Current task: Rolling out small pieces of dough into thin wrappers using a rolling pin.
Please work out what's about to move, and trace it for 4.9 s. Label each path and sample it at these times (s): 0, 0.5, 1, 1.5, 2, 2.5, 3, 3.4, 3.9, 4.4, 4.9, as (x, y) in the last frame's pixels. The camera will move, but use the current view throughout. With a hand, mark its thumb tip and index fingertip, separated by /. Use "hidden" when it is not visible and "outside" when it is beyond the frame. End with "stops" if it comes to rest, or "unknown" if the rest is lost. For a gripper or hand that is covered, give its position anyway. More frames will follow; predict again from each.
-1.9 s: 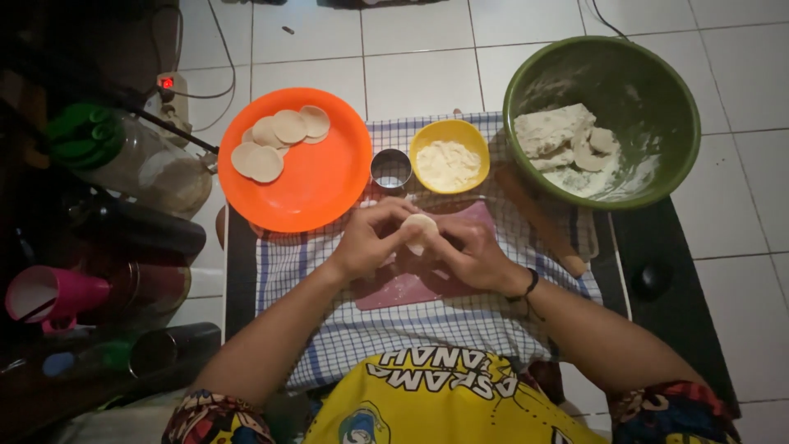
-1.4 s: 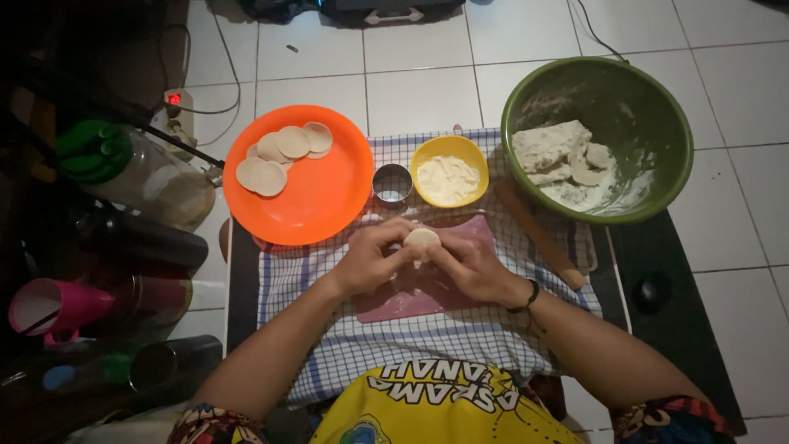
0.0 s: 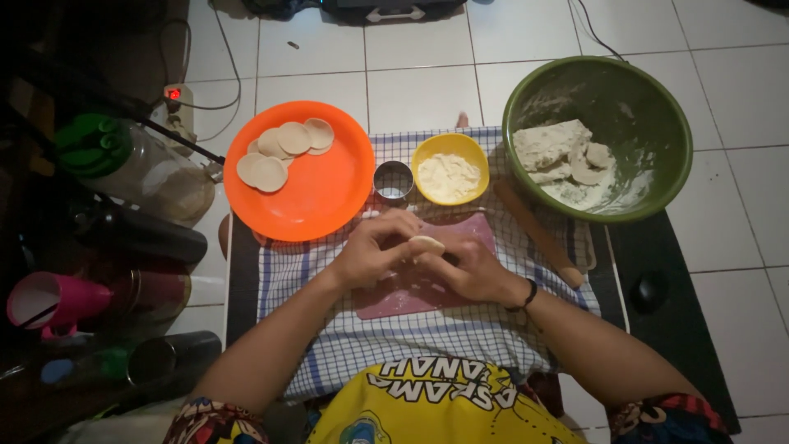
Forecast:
left hand: (424, 247)/(421, 247) (421, 247)/(419, 246) (423, 250)/(420, 243) (420, 244)/(422, 230) (425, 245)/(425, 234) (425, 247)/(422, 243) (427, 246)/(425, 242) (424, 251)/(422, 241) (425, 251)/(422, 243) (422, 244)/(421, 237) (419, 242)/(418, 237)
right hand: (420, 259)/(426, 268) (419, 264)/(426, 268) (418, 256)/(419, 265) (420, 250)/(427, 267) (415, 255)/(424, 263) (418, 252)/(426, 258) (420, 253)/(418, 253) (415, 259)/(424, 269) (423, 256)/(429, 263) (408, 263)/(413, 262) (427, 241)/(423, 248)

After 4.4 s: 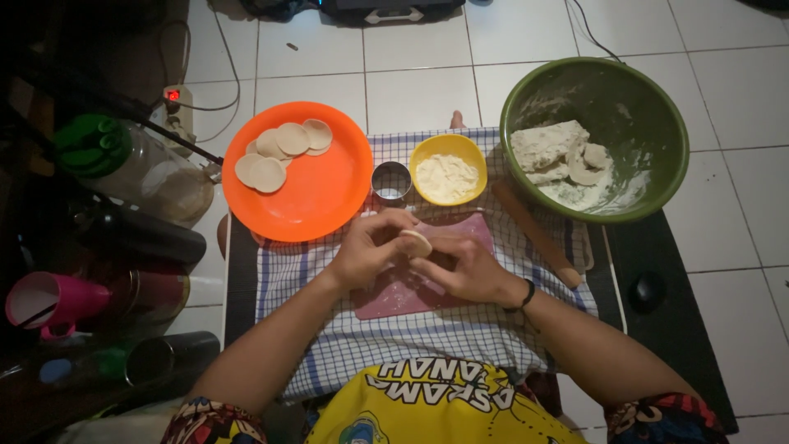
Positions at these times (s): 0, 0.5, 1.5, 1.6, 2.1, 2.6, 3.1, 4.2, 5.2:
right hand: (408, 262)/(412, 261) (426, 240)/(422, 247) (420, 252)/(429, 261) (414, 255)/(426, 265) (410, 255)/(421, 259) (414, 254)/(423, 263) (417, 252)/(426, 265) (415, 256)/(421, 260) (423, 244)/(425, 255)

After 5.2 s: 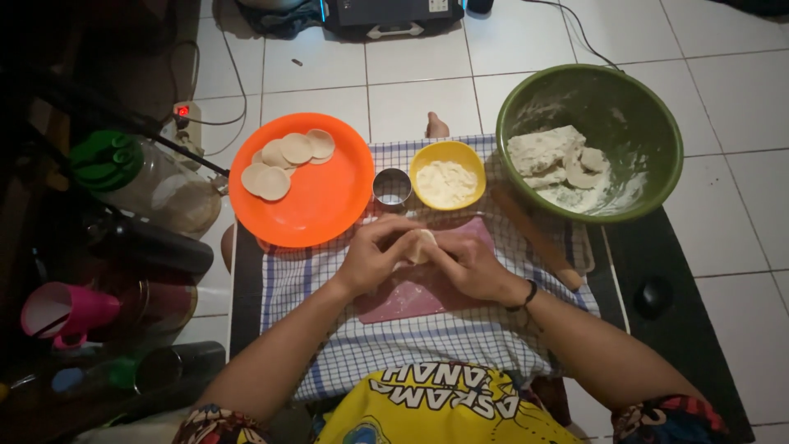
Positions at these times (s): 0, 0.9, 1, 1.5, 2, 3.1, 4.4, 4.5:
left hand: (416, 236)/(422, 230) (423, 248)/(425, 246) (422, 248)/(421, 246) (425, 250)/(425, 246) (423, 249)/(423, 250) (427, 253)/(427, 235) (423, 250)/(423, 245) (423, 250)/(421, 250)
right hand: (425, 249)/(427, 261) (415, 267)/(427, 279) (415, 269)/(427, 280) (422, 263)/(429, 272) stops

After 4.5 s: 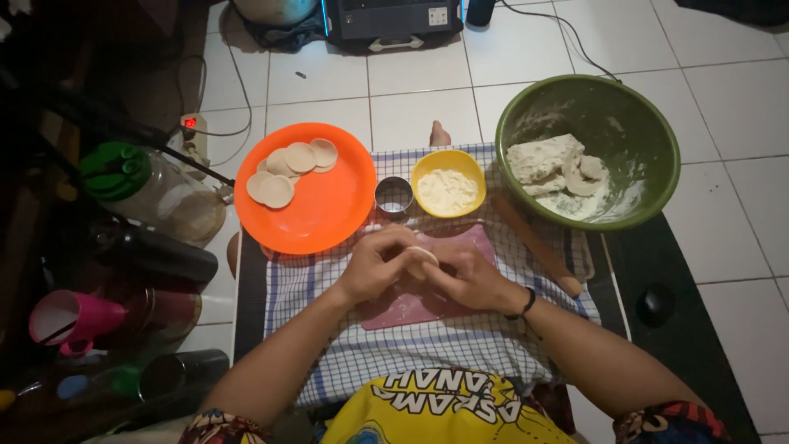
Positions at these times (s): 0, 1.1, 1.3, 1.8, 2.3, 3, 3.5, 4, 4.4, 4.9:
small round dough wrapper: (420, 260) (421, 252) (422, 257) (422, 262) (425, 263) (426, 256) (423, 255) (429, 244) (429, 252) (427, 243)
left hand: (424, 256)/(422, 256) (421, 248)/(420, 247) (424, 252)/(419, 253) (423, 254)/(423, 255) (424, 263)/(428, 250) (423, 254)/(426, 254) (422, 254)/(425, 254) (425, 241)/(427, 240) (427, 247)/(428, 240) (424, 239)/(425, 236)
right hand: (418, 268)/(429, 280) (418, 265)/(428, 276) (420, 262)/(427, 274) (418, 271)/(429, 278) (426, 277)/(416, 273) (424, 271)/(422, 272) (424, 270)/(421, 272) (428, 250)/(430, 250) (427, 250)/(424, 252) (426, 258)/(424, 257)

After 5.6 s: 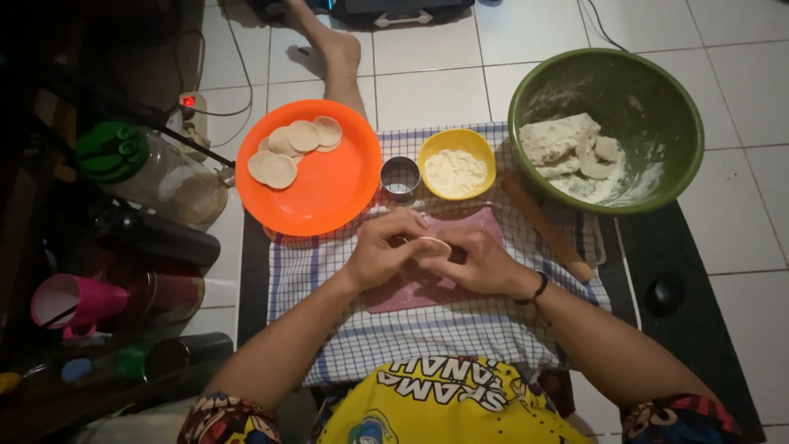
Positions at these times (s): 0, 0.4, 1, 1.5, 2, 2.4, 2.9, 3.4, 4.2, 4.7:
small round dough wrapper: (432, 248) (434, 244) (440, 247) (450, 248) (452, 247) (452, 250) (451, 250) (453, 249) (436, 257) (432, 256)
left hand: (436, 244)/(431, 241) (436, 246)/(434, 239) (440, 249)/(439, 241) (447, 248)/(445, 242) (443, 251)/(441, 246) (444, 251)/(444, 250) (443, 253)/(442, 249) (443, 254)/(444, 248) (425, 256)/(427, 250) (423, 256)/(424, 252)
right hand: (424, 264)/(433, 261) (425, 260)/(434, 253) (440, 259)/(436, 253) (447, 253)/(447, 247) (450, 256)/(450, 252) (447, 259)/(450, 253) (446, 261)/(449, 255) (448, 260)/(452, 252) (466, 266)/(464, 265) (472, 255)/(466, 260)

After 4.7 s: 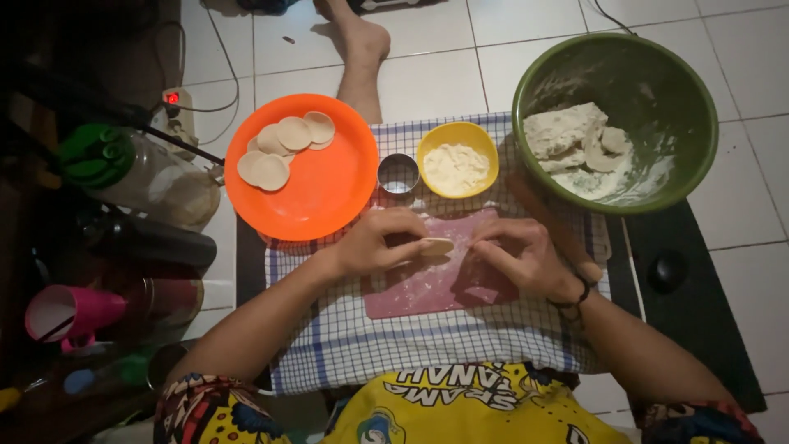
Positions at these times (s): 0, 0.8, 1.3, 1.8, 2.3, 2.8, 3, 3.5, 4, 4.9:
small round dough wrapper: (435, 247) (432, 243) (428, 248) (431, 253) (432, 251) (466, 272) (468, 269) (441, 240) (434, 250) (434, 255)
left hand: (426, 247)/(427, 243) (425, 241)/(425, 238) (424, 248)/(422, 244) (426, 254)/(427, 250) (428, 250)/(428, 246) (467, 272)/(462, 273) (462, 270)/(461, 267) (433, 237)/(438, 237) (434, 243)/(435, 249) (427, 242)/(428, 248)
right hand: (476, 244)/(470, 250) (471, 252)/(469, 254) (476, 233)/(476, 238) (489, 221)/(480, 221) (486, 226)/(490, 211) (557, 181)/(551, 159) (487, 233)/(492, 196) (430, 243)/(443, 264) (429, 250)/(449, 271) (422, 270)/(439, 276)

